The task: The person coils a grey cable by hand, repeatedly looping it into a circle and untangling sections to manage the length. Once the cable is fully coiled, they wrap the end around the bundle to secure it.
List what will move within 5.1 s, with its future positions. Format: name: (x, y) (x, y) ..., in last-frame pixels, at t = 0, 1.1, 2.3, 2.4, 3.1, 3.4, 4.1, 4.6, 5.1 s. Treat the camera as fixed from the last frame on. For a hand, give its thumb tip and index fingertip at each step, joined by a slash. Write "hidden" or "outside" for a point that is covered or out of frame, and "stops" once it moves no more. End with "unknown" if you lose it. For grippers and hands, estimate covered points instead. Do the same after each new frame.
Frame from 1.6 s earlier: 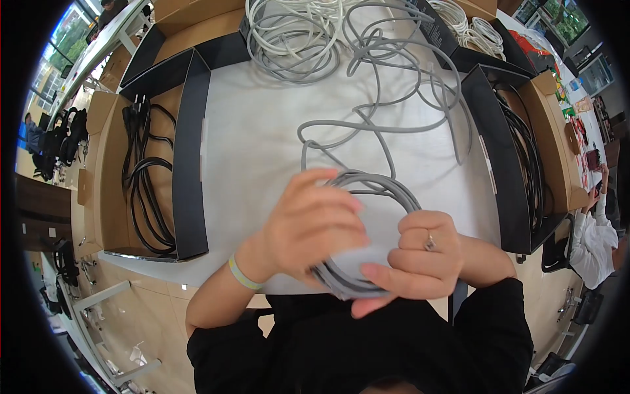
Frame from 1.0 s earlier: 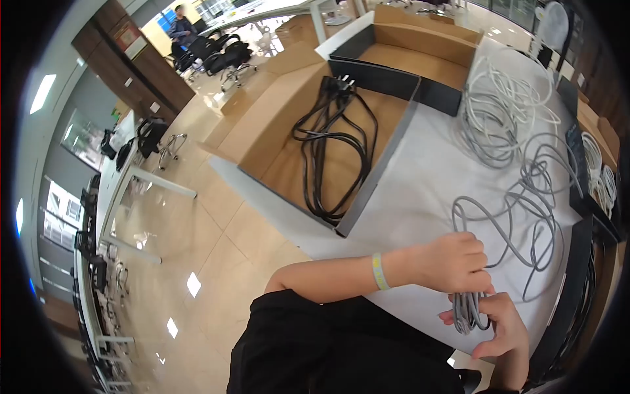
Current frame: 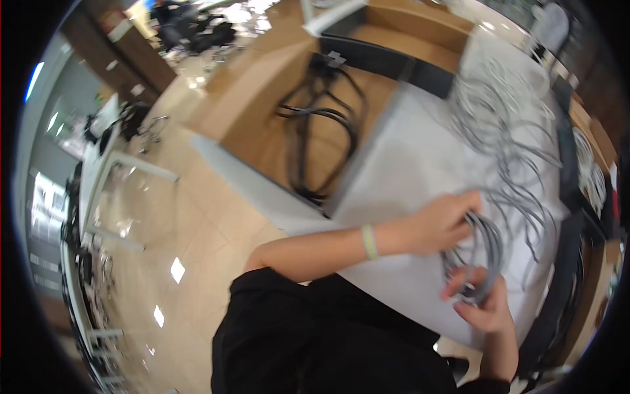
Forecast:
grey network cable: (486, 229) (527, 202) (506, 214) (506, 212) (494, 179) (497, 186) (498, 206) (502, 196) (494, 178)
left hand: (468, 232)/(470, 218) (475, 185)/(478, 186) (475, 200)/(462, 224) (476, 198)/(463, 219) (425, 124)/(425, 159) (430, 123)/(427, 159) (454, 145)/(443, 185) (439, 145)/(436, 179) (421, 132)/(425, 164)
right hand: (451, 312)/(455, 290) (533, 232)/(525, 263) (514, 240)/(495, 240) (511, 253)/(514, 217) (589, 241)/(583, 211) (592, 242)/(583, 216) (491, 251)/(494, 239) (522, 254)/(531, 220) (574, 238)/(575, 224)

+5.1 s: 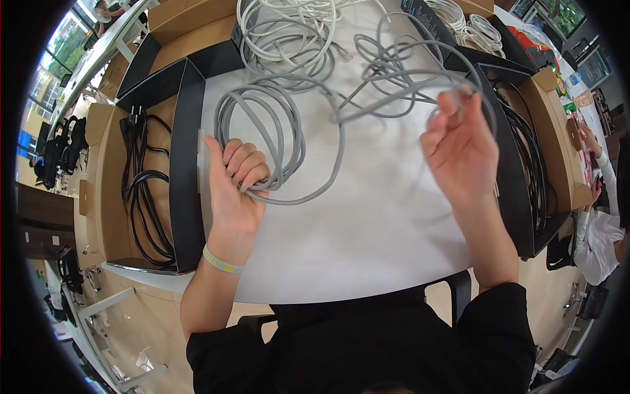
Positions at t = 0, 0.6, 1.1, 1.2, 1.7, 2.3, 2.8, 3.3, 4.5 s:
grey network cable: (295, 123) (319, 118) (351, 170) (345, 154) (337, 127) (351, 125) (407, 216) (365, 142) (370, 111)
left hand: (203, 136)/(225, 163) (191, 135)/(222, 176) (251, 184)/(283, 217) (238, 165)/(271, 205) (231, 135)/(261, 172) (289, 159)/(313, 184) (323, 192)/(328, 189) (344, 249)/(332, 242) (368, 228)/(351, 212)
right hand: (481, 104)/(469, 89) (416, 109)/(415, 132) (374, 172)/(378, 156) (375, 179)/(367, 164) (391, 188)/(381, 181) (386, 177)/(379, 167) (427, 224)/(419, 229) (399, 157)/(385, 155) (397, 128)/(388, 141)

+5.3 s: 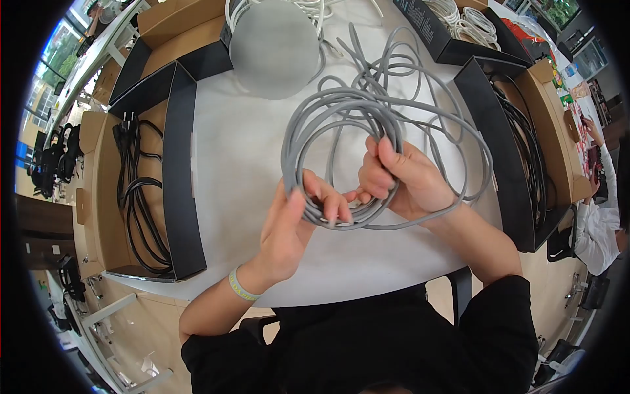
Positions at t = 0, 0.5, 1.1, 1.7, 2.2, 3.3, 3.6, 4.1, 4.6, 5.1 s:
grey network cable: (359, 103) (334, 210) (244, 162) (258, 153) (270, 165) (348, 190) (346, 137) (347, 180) (339, 181) (334, 177)
left hand: (296, 190)/(319, 197) (350, 241)/(358, 192) (258, 155)/(260, 185) (275, 154)/(278, 179) (284, 158)/(298, 185) (309, 198)/(325, 138) (275, 152)/(309, 143) (345, 203)/(343, 182) (327, 192)/(336, 175) (322, 187)/(332, 170)
right hand: (383, 141)/(371, 160) (345, 216)/(345, 241) (355, 193)/(344, 168) (392, 204)/(384, 170) (355, 215)/(341, 150) (359, 247)/(372, 244) (366, 187)/(385, 231) (352, 198)/(361, 220) (345, 205)/(360, 162) (362, 180)/(358, 160)

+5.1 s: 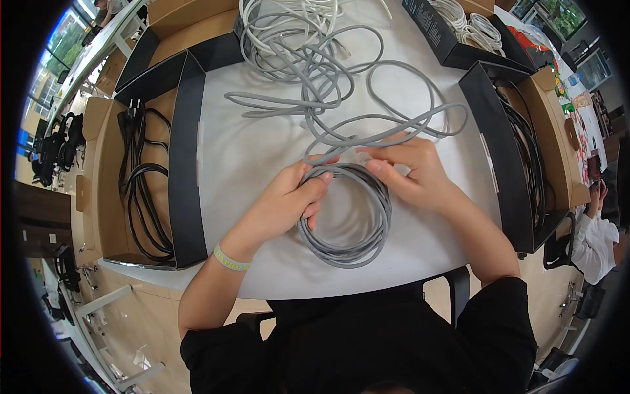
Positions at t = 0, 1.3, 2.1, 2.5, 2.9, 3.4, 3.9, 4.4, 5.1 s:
grey network cable: (343, 169) (303, 126) (338, 184) (347, 185) (339, 170) (336, 168) (337, 169) (334, 169) (332, 172)
left hand: (330, 178)/(339, 164) (267, 136)/(256, 102) (331, 193)/(338, 168) (334, 194)/(345, 181) (314, 178)/(326, 164) (313, 175)/(318, 153) (308, 179)/(321, 160) (306, 180)/(320, 163) (313, 181)/(328, 166)
right hand: (370, 173)/(367, 154) (547, 80)/(531, 84) (364, 186)/(355, 169) (380, 171)/(381, 152) (399, 174)/(368, 146) (406, 191)/(371, 146) (387, 217)/(368, 198) (392, 196)/(379, 188) (409, 176)/(410, 165)

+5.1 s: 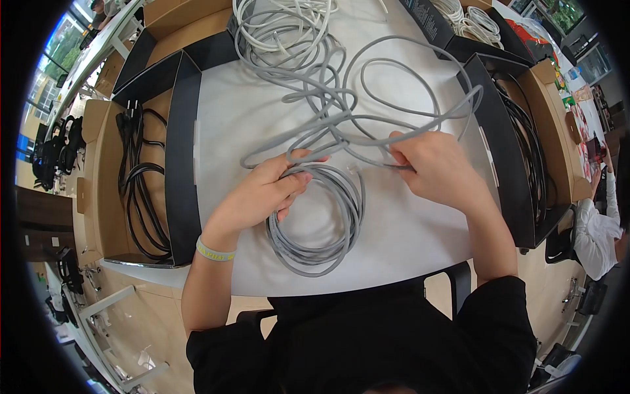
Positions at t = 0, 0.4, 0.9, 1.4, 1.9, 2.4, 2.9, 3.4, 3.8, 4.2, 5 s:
grey network cable: (327, 167) (326, 166) (332, 149) (349, 161) (367, 185) (345, 173) (356, 119) (359, 117) (357, 129) (344, 174) (350, 183)
left hand: (308, 177)/(323, 162) (304, 175)/(318, 157) (308, 163)/(319, 136) (334, 197)/(344, 138) (306, 151)/(306, 125) (313, 159)/(316, 123) (221, 140)/(269, 117) (279, 151)/(312, 165) (327, 178)/(331, 145) (306, 157)/(324, 158) (336, 170)/(346, 176)
right hand: (406, 170)/(407, 159) (380, 214)/(364, 201) (357, 202)/(353, 145) (367, 180)/(356, 171) (415, 209)/(397, 162) (354, 296)/(323, 282) (419, 144)/(402, 123) (407, 133)/(398, 122) (407, 162)/(399, 130) (368, 183)/(359, 180) (368, 188)/(334, 171)

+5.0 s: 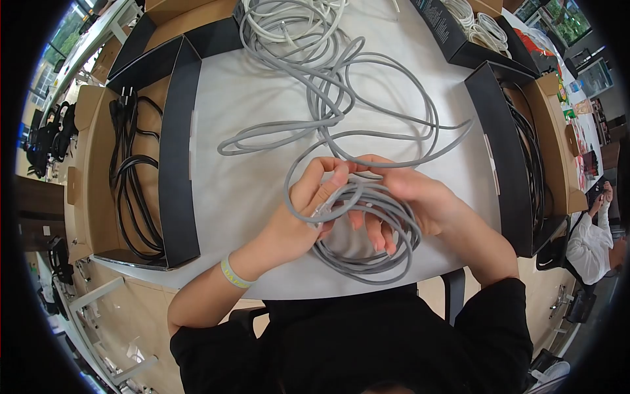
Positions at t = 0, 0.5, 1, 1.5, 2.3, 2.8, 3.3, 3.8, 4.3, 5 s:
grey network cable: (359, 187) (359, 171) (381, 103) (370, 108) (365, 151) (403, 155) (388, 153) (387, 173) (400, 173) (407, 198)
left hand: (345, 172)/(352, 178) (331, 174)/(341, 145) (296, 140)/(350, 150) (332, 175)/(351, 165) (339, 230)/(332, 186) (375, 255)/(401, 234) (370, 249)/(401, 231) (370, 237)/(358, 196) (377, 242)/(367, 204) (383, 285)/(393, 236)
right hand: (383, 195)/(342, 173) (401, 206)/(359, 165) (445, 166)/(424, 103) (450, 187)/(414, 126) (379, 192)/(368, 167) (385, 151)/(409, 138) (397, 142)/(391, 138) (383, 150)/(418, 127) (397, 145)/(436, 127) (417, 222)/(428, 201)

